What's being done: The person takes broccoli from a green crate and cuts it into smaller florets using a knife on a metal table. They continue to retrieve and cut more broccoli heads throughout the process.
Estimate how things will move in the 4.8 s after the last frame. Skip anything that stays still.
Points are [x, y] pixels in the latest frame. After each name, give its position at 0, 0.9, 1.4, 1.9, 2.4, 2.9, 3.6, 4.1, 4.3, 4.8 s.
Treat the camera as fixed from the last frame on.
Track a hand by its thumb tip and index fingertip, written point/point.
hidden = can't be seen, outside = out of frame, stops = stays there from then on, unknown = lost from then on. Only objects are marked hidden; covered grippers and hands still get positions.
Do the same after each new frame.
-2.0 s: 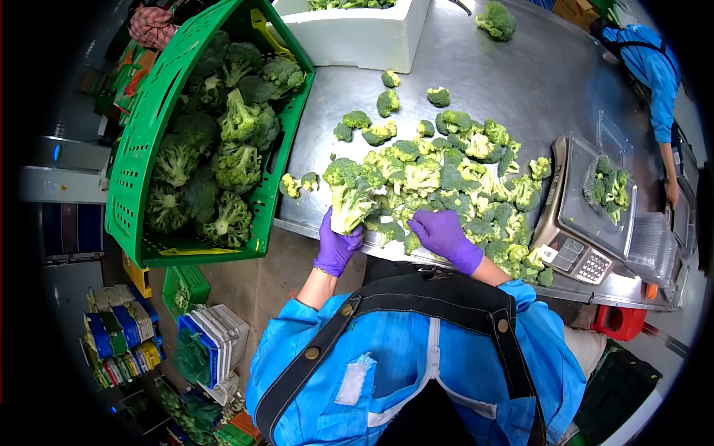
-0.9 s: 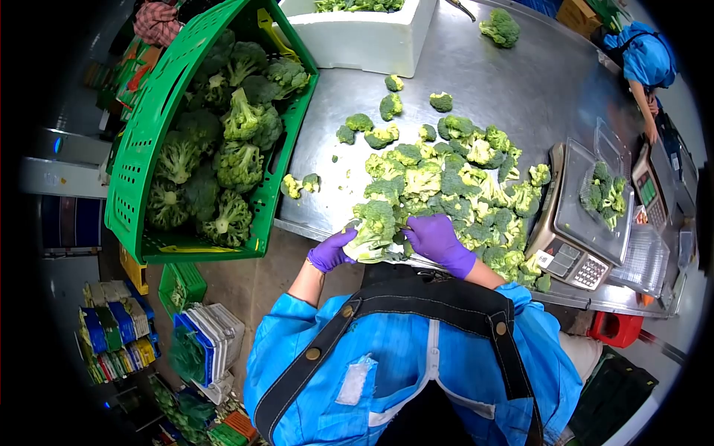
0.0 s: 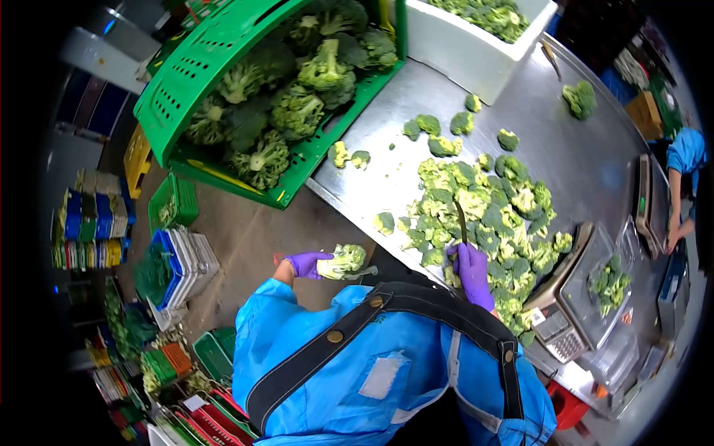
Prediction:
curved knife with wooden handle: [462, 226] [488, 232] [497, 236] [493, 231] [461, 252] [456, 239] [457, 236] [463, 246] [468, 245] [501, 235]
broccoli crown piece: hidden [445, 202] [467, 197] [464, 239] [453, 221] [465, 230] [458, 226] [458, 233] [459, 235] [466, 242]
left hand: [330, 253]/[337, 258] [442, 229]/[449, 201] [452, 188]/[473, 189] [453, 215]/[481, 224] [440, 186]/[473, 201] [452, 188]/[490, 217] [450, 219]/[475, 214] [448, 240]/[471, 217] [447, 245]/[473, 219] [457, 251]/[476, 226]
right hand: [459, 245]/[451, 253] [480, 246]/[467, 249] [489, 255]/[481, 251] [480, 245]/[475, 237] [461, 256]/[466, 263] [457, 253]/[465, 257] [460, 249]/[459, 253] [458, 255]/[468, 243] [456, 254]/[467, 250] [481, 244]/[480, 248]

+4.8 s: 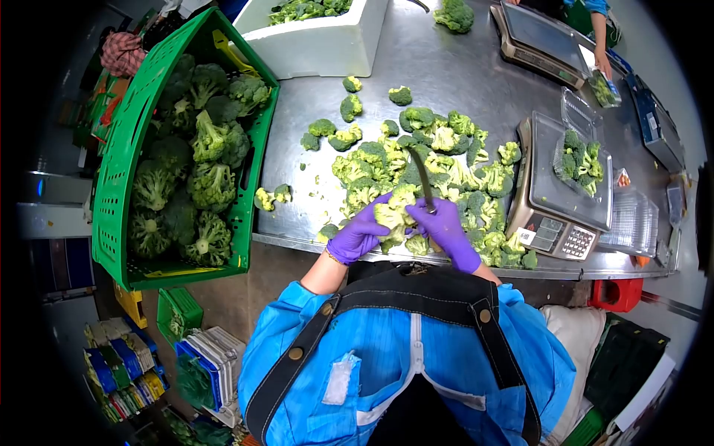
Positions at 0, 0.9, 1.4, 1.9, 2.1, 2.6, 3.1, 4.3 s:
curved knife with wooden handle: [425, 187] [386, 223] [390, 226] [389, 219] [413, 192] [450, 178] [456, 183] [391, 162]
broccoli crown piece: [394, 214] [375, 217] [373, 215] [379, 215] [378, 227] hidden hidden hidden
broccoli head with long stalk: [219, 139] [219, 139] [219, 139] [219, 139] [219, 139] [219, 139] [219, 139] [347, 176]
left hand: [387, 228]/[397, 193] [347, 182]/[390, 195] [335, 182]/[391, 192] [369, 212]/[392, 197] [381, 220]/[392, 198] [387, 151]/[382, 128] [411, 126]/[408, 109] [329, 190]/[344, 172]
right hand: [409, 207]/[413, 211] [399, 236]/[414, 237] [389, 235]/[403, 236] [393, 227]/[401, 234] [420, 202]/[417, 219] [449, 193]/[434, 211] [453, 199]/[439, 213] [373, 185]/[376, 152]

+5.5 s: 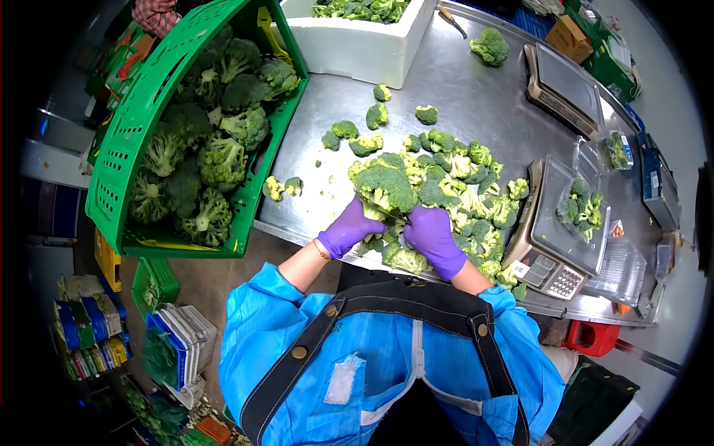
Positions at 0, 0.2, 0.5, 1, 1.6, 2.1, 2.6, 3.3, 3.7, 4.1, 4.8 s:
curved knife with wooden handle: [399, 216] [400, 214] [410, 191] [397, 207] [419, 190] [430, 180] [454, 184] [437, 190] [412, 215] [408, 208] [427, 197]
broccoli head with long stalk: [383, 192] [388, 192] [388, 193] [389, 184] [383, 185] [386, 183] [392, 188] [393, 186] [384, 178] [394, 182] [406, 190]
left hand: [384, 229]/[386, 198] [392, 231]/[384, 194] [392, 216]/[392, 198] [391, 220]/[370, 190] [387, 207]/[388, 200] [386, 214]/[375, 195] [392, 217]/[391, 206] [395, 219]/[391, 203] [385, 209]/[378, 191] [386, 213]/[373, 174] [387, 221]/[388, 186]
right hand: [406, 225]/[412, 224] [403, 217]/[409, 218] [408, 214]/[405, 215] [410, 217]/[410, 214] [412, 211]/[405, 206] [412, 198]/[416, 199] [428, 194]/[425, 204] [407, 205]/[413, 210] [408, 242]/[416, 245] [413, 217]/[422, 221] [408, 206]/[420, 218]

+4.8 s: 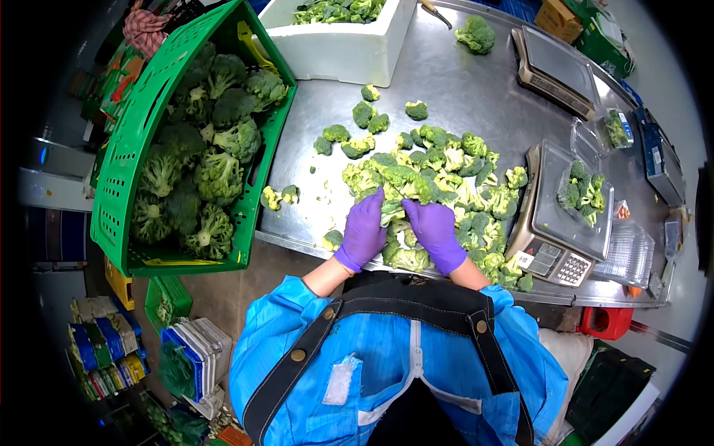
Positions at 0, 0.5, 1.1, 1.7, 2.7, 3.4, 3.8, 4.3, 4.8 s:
curved knife with wooden handle: [419, 195] [431, 188] [393, 212] [400, 208] [390, 214] [396, 218] [420, 214] [426, 212] [478, 195]
broccoli head with long stalk: [399, 190] [392, 191] [386, 192] [381, 184] [387, 209] [378, 227] [326, 297] hidden hidden
left hand: [381, 222]/[379, 188] [378, 224]/[371, 191] [388, 217]/[384, 197] [386, 214]/[364, 191] [382, 234]/[378, 209] [379, 249]/[379, 220] [323, 295]/[332, 289] [324, 263]/[325, 259] [393, 207]/[400, 198]
right hand: [401, 206]/[415, 217] [410, 200]/[414, 183] [402, 220]/[411, 215] [406, 217]/[410, 221] [395, 226]/[415, 232] [399, 233]/[405, 234] [416, 235]/[413, 242] [422, 228]/[416, 235] [458, 213]/[472, 198]

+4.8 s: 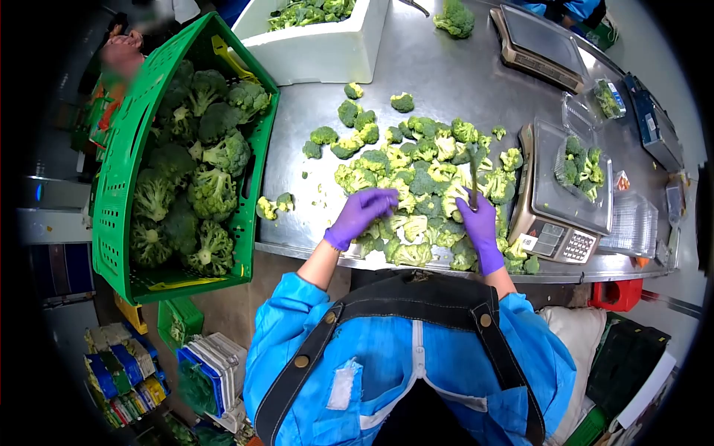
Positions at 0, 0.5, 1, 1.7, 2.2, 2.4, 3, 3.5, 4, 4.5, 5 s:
curved knife with wooden handle: [473, 182] [489, 181] [494, 180] [462, 184] [433, 184] [435, 190] [400, 198] [377, 197] [373, 202] [376, 196] [393, 197]
large broccoli head: [213, 194] [213, 194] [213, 194] [213, 194] [213, 194] [212, 184] [308, 173] [349, 180] [354, 186] [346, 183] [342, 177]
round broccoli head: [228, 154] [228, 154] [228, 154] [225, 151] [234, 157] [242, 157] [213, 186] stops
left hand: [388, 205]/[393, 194] [376, 169]/[367, 144] [357, 178]/[335, 144] [245, 159]/[226, 145] [236, 161]/[219, 147] [237, 169]/[226, 152] [303, 210]/[312, 184] [356, 235]/[352, 221] [358, 230]/[365, 228] [345, 224]/[349, 231] [348, 222]/[353, 219]
right hand: [455, 203]/[467, 186] [471, 192]/[474, 178] [477, 193]/[484, 174] [447, 196]/[446, 181] [422, 200]/[420, 188] [421, 205]/[420, 192] [400, 214]/[400, 197] [389, 208]/[399, 203] [383, 210]/[393, 207] [388, 205]/[397, 200] [397, 202]/[404, 201]

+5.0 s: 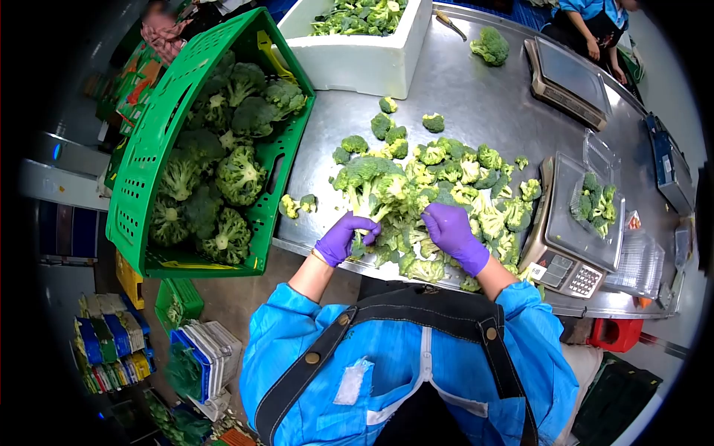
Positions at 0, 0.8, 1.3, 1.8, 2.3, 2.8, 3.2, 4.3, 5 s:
curved knife with wooden handle: [417, 212] [407, 217] [410, 206] [419, 185] [404, 207] [414, 202] [409, 201] [402, 213] [429, 174]
large broccoli head: [370, 186] [394, 195] [390, 190] [390, 189] [393, 195] [388, 191] [393, 193] [376, 181] [392, 188]
left hand: [372, 229]/[377, 227] [386, 232]/[373, 211] [384, 232]/[379, 212] [380, 226]/[374, 210] [378, 230]/[368, 206] [379, 225]/[364, 202] [379, 228]/[370, 204] [359, 207]/[383, 211] [373, 217]/[402, 222]
right hand: [420, 217]/[427, 217] [408, 224]/[414, 220] [414, 213]/[423, 213] [418, 206]/[424, 213] [407, 210]/[417, 213] [415, 207]/[424, 208] [413, 204]/[422, 208] [407, 221]/[417, 223] [411, 196]/[428, 164]

